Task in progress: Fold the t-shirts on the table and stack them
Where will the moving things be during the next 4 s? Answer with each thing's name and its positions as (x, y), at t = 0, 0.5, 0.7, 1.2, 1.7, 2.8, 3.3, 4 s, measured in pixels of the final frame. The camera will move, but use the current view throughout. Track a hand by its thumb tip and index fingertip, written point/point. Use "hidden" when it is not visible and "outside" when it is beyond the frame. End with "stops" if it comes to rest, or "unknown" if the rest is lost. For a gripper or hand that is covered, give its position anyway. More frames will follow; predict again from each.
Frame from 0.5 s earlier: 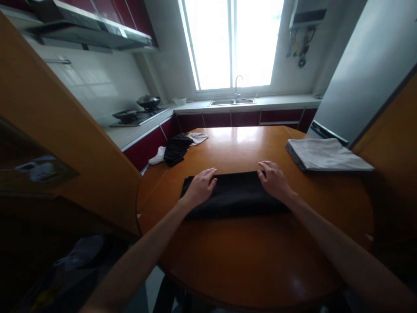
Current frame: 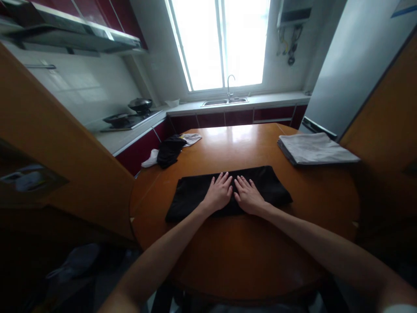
left hand: (231, 187)/(233, 177) (233, 187)/(231, 176) (233, 187)/(231, 176) (194, 176)/(193, 169) (189, 177)/(185, 178) stops
right hand: (235, 193)/(234, 180) (241, 179)/(245, 168) (244, 176)/(249, 166) (261, 167)/(263, 161) (269, 162)/(267, 163) (264, 164)/(267, 168) (266, 164)/(269, 168) (269, 163)/(271, 171)

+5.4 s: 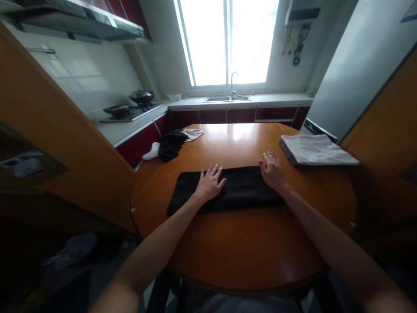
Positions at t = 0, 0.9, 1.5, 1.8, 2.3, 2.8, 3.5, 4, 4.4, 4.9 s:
plain black t-shirt: (230, 189) (230, 189) (230, 189) (230, 189) (230, 189) (230, 189) (232, 188) (234, 187) (220, 188) (218, 189)
left hand: (226, 179)/(222, 168) (230, 188)/(231, 177) (218, 178)/(214, 168) unknown
right hand: (261, 160)/(264, 154) (234, 189)/(233, 177) (236, 181)/(237, 169) (238, 180)/(241, 169) (242, 178)/(244, 169) (270, 172)/(274, 176) unknown

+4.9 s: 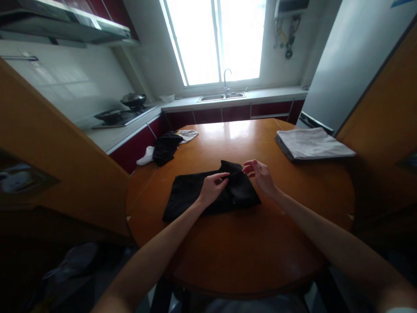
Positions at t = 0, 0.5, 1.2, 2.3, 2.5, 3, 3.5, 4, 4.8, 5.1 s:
plain black t-shirt: (214, 192) (206, 189) (195, 195) stops
left hand: (229, 179)/(230, 175) (204, 171)/(202, 163) (181, 189)/(179, 177) (192, 186)/(190, 176) stops
right hand: (253, 158)/(245, 165) (226, 207)/(218, 186) (230, 209)/(211, 200) (230, 212)/(208, 207) (223, 197)/(211, 186) (206, 174)/(211, 165) (215, 215)/(215, 211) (225, 204)/(216, 203) (205, 185)/(207, 168) (210, 182)/(220, 170)

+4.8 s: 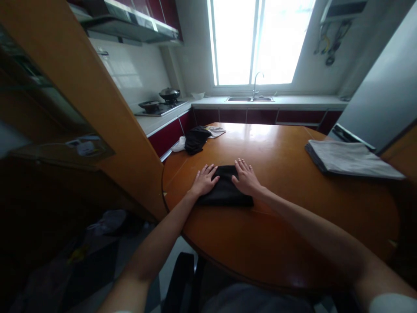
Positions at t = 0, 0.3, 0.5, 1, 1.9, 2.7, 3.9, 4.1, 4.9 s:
plain black t-shirt: (225, 187) (225, 187) (225, 187) (225, 187) (225, 186) (226, 180) (378, 144) (369, 144) (340, 155)
right hand: (233, 178)/(236, 163) (237, 177)/(246, 167) (237, 176)/(243, 166) (237, 183)/(237, 174) (247, 180)/(246, 175) (243, 171)/(245, 167) outside (397, 127)/(402, 126) (356, 140)/(361, 138)

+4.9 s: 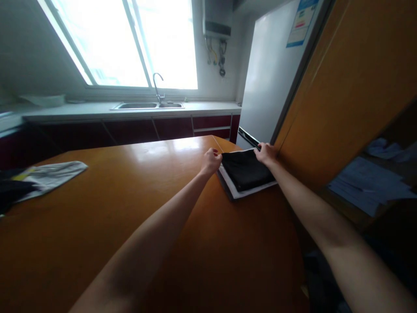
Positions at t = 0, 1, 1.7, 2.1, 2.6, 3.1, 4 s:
plain black t-shirt: (247, 168) (256, 168) stops
black t-shirt with yellow print: (12, 191) (12, 191) (12, 191) (12, 191) (12, 191) outside outside
crumpled white t-shirt: (52, 177) (52, 177) (52, 177) (52, 177) (52, 177) (52, 177) outside
left hand: (222, 156)/(219, 153) (110, 251)/(122, 239) (118, 266)/(128, 242) (89, 257)/(101, 243) outside outside outside
right hand: (253, 150)/(256, 147) (221, 168)/(219, 162) (155, 236)/(160, 219) (156, 237)/(161, 220) unknown

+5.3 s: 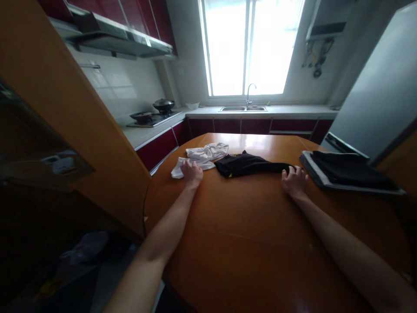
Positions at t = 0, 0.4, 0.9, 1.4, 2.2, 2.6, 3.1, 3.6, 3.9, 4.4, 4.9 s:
black t-shirt with yellow print: (249, 164) (250, 165) (252, 164) (246, 180) (257, 179) (256, 186) (254, 193) (255, 176) (253, 169) (254, 167) (258, 162)
left hand: (198, 167)/(196, 163) (212, 161)/(214, 158) (230, 159)/(232, 156) (232, 175)/(226, 181) (233, 174)/(235, 173) (234, 183)/(234, 185) (232, 155)/(227, 159) (218, 136)/(220, 133) (223, 141)/(225, 141) (228, 156)/(225, 162) (229, 149)/(227, 150)
right hand: (285, 171)/(289, 168) (275, 174)/(281, 170) (274, 171)/(281, 170) (254, 157)/(254, 158) (300, 173)/(301, 169) (283, 175)/(284, 175) (285, 173)/(283, 172) (294, 145)/(293, 145) (281, 142)/(281, 142) (264, 161)/(267, 162) (285, 157)/(284, 155)

